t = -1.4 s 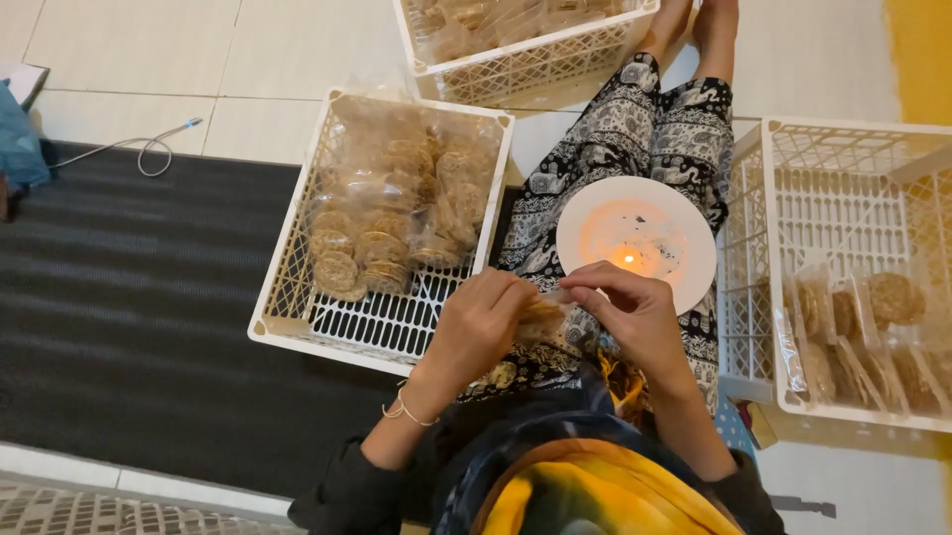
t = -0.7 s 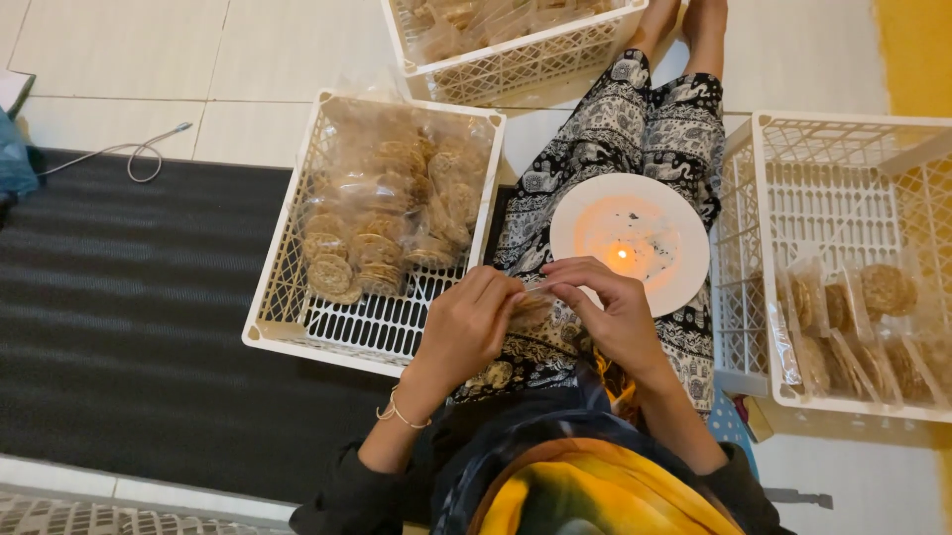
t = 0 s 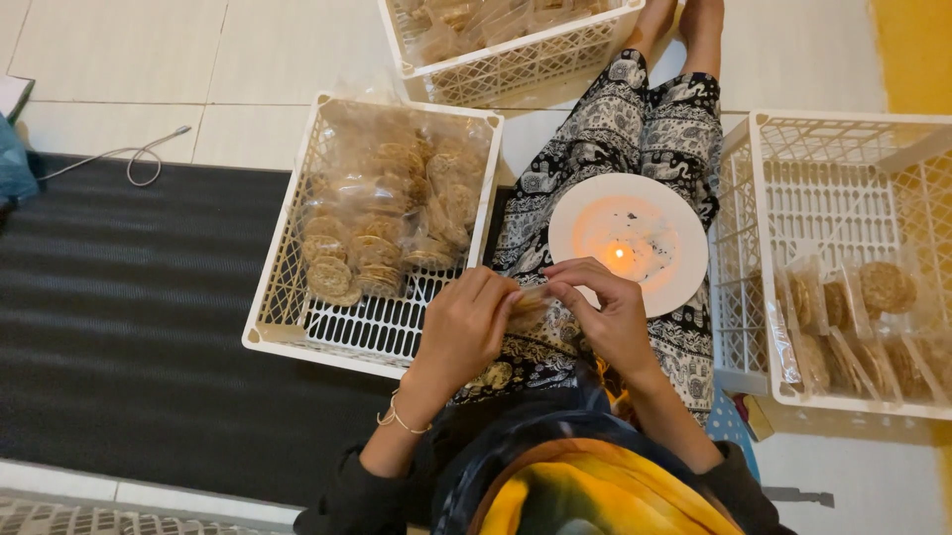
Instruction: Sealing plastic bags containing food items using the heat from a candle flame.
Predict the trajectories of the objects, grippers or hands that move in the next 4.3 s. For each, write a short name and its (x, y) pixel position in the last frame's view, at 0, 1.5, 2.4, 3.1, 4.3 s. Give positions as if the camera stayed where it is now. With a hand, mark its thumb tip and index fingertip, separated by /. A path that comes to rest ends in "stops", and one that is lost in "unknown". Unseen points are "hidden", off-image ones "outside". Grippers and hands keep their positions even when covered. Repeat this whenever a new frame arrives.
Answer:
clear bag of round crackers: (531, 303) (544, 314) (539, 339) (537, 346) (553, 341)
left hand: (519, 291)/(518, 297) (515, 294)/(521, 300) (510, 319)/(512, 324) (484, 336)/(492, 336) (547, 321)/(545, 315)
right hand: (553, 282)/(541, 286) (581, 282)/(574, 282) (580, 304)/(573, 304) (580, 312)/(570, 313) (566, 315)/(556, 313)

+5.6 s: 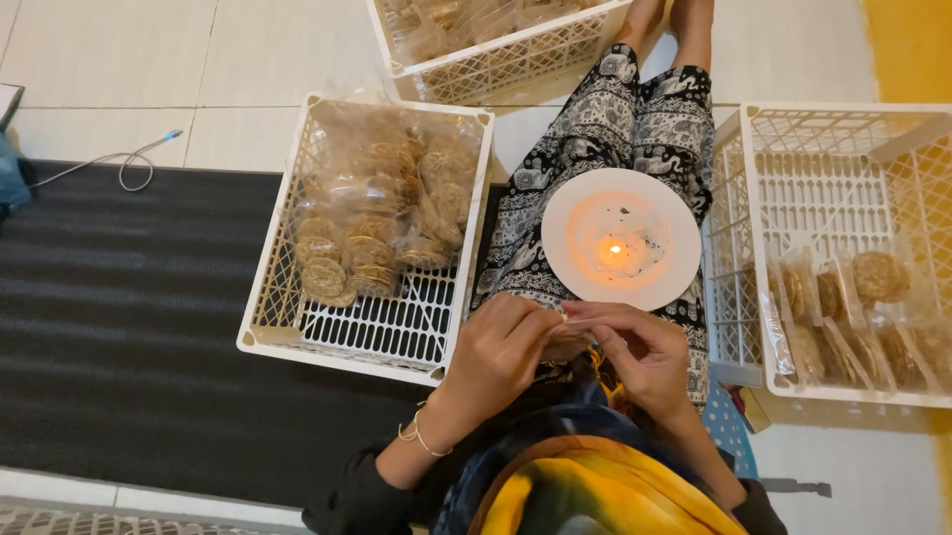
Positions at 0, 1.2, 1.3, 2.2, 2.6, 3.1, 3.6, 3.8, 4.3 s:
clear bag of round crackers: (567, 342) (619, 338) (637, 338) (652, 332) (647, 326) (649, 323) (656, 325) stops
left hand: (559, 317)/(561, 321) (574, 288)/(579, 297) (588, 288)/(595, 299) (582, 307)/(582, 325) (575, 310)/(579, 325) (575, 308)/(578, 324) (581, 306)/(580, 324) stops
right hand: (588, 325)/(576, 326) (670, 290)/(661, 296) (686, 283)/(677, 287) (631, 270)/(630, 272) (622, 268)/(622, 271) (622, 264)/(621, 265) (640, 252)/(635, 258) (637, 255)/(630, 258) (629, 258)/(626, 255)

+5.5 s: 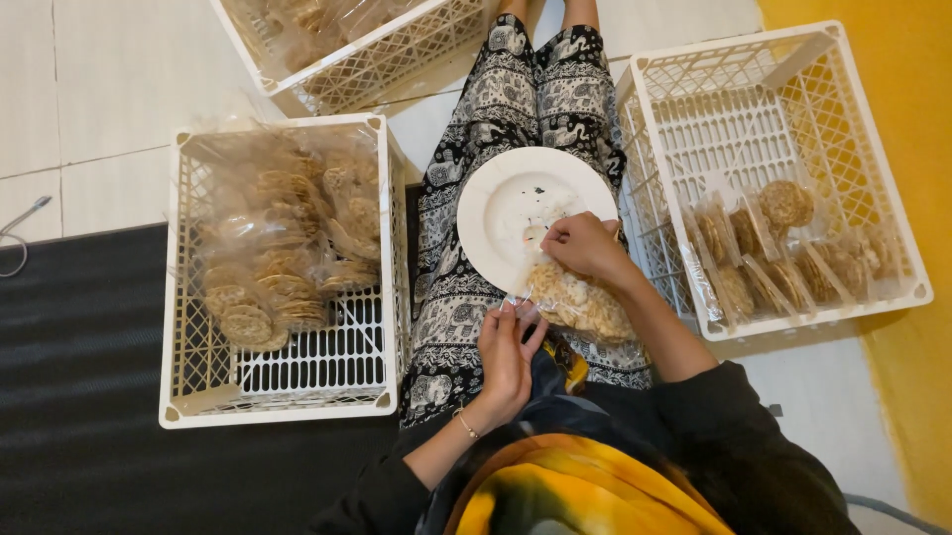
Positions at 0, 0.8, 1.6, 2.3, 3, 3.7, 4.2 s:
clear bag of round crackers: (577, 302) (528, 312) (429, 345) (432, 354) (431, 355) (429, 360) (435, 389)
long white candle: hidden hidden hidden hidden hidden (596, 209) (636, 198)
left hand: (507, 305)/(510, 322) (482, 333)/(493, 331) (369, 372)/(382, 372) (378, 365)/(398, 363) (374, 366)/(390, 366) (366, 373)/(384, 372) (354, 386)/(371, 383)
right hand: (544, 246)/(543, 252) (585, 227)/(578, 230) (719, 339)/(718, 361) (713, 309)/(701, 314) (642, 241)/(626, 257) (584, 222)/(587, 205) (626, 222)/(623, 213)

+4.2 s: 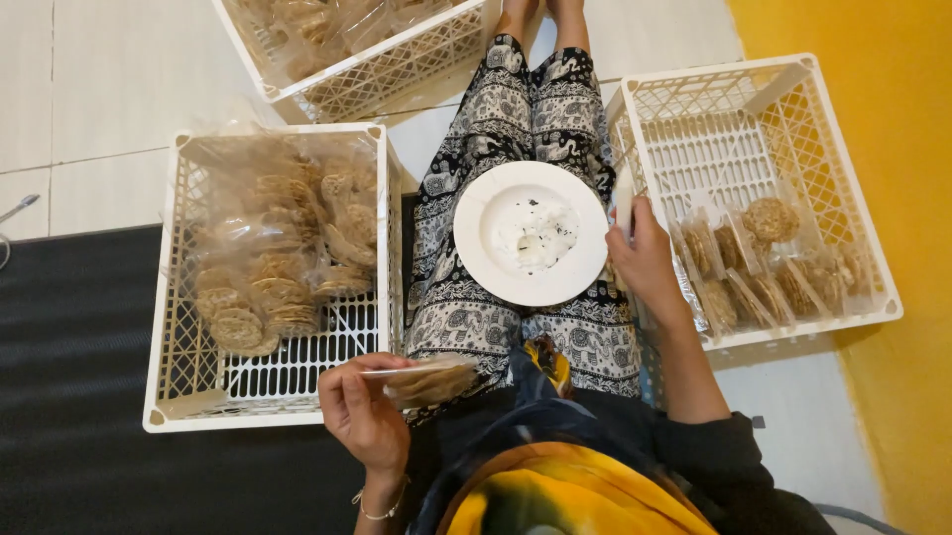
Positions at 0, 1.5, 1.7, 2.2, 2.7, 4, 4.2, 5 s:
clear bag of round crackers: (428, 382) (489, 367) (489, 367) (487, 366) stops
long white candle: (623, 205) (567, 214) (558, 221) (552, 226) stops
left hand: (349, 377)/(365, 375) (467, 301)/(472, 310) (463, 305)/(469, 314) (464, 303)/(469, 311) (463, 301)/(468, 310) stops
right hand: (614, 228)/(611, 219) (559, 216)/(559, 211) (546, 223)/(547, 217) (539, 232)/(537, 225) (535, 239)/(533, 227) (525, 240)/(527, 231) (526, 242)/(529, 231) (533, 233)/(536, 228)

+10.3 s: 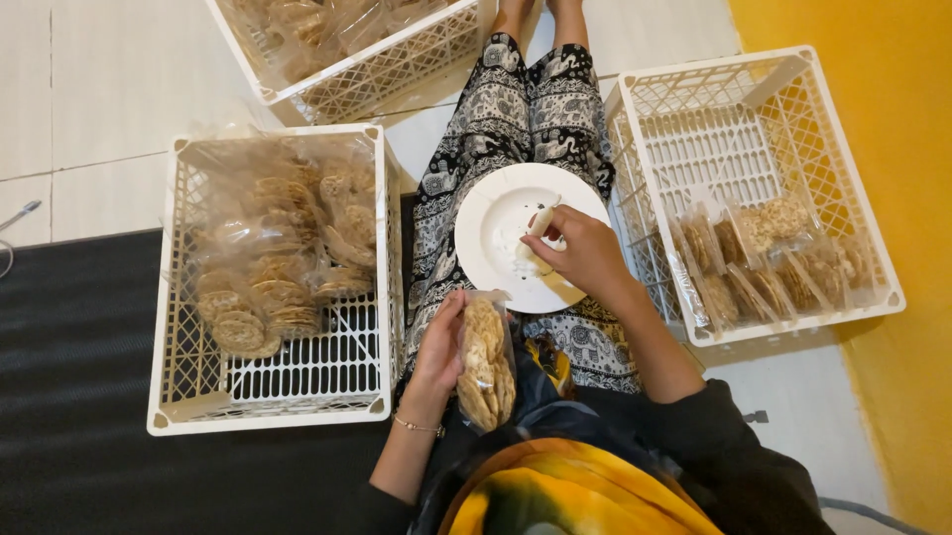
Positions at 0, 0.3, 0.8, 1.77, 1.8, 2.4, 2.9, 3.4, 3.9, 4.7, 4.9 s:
right hand: (526, 242)/(532, 232) (528, 239)/(535, 232) (527, 241)/(534, 233) (525, 243)/(532, 230) (525, 243)/(532, 229) (526, 240)/(532, 233) (522, 238)/(531, 233) (523, 240)/(527, 227) (522, 244)/(525, 227) (554, 264)/(556, 209) (682, 273)/(683, 238)

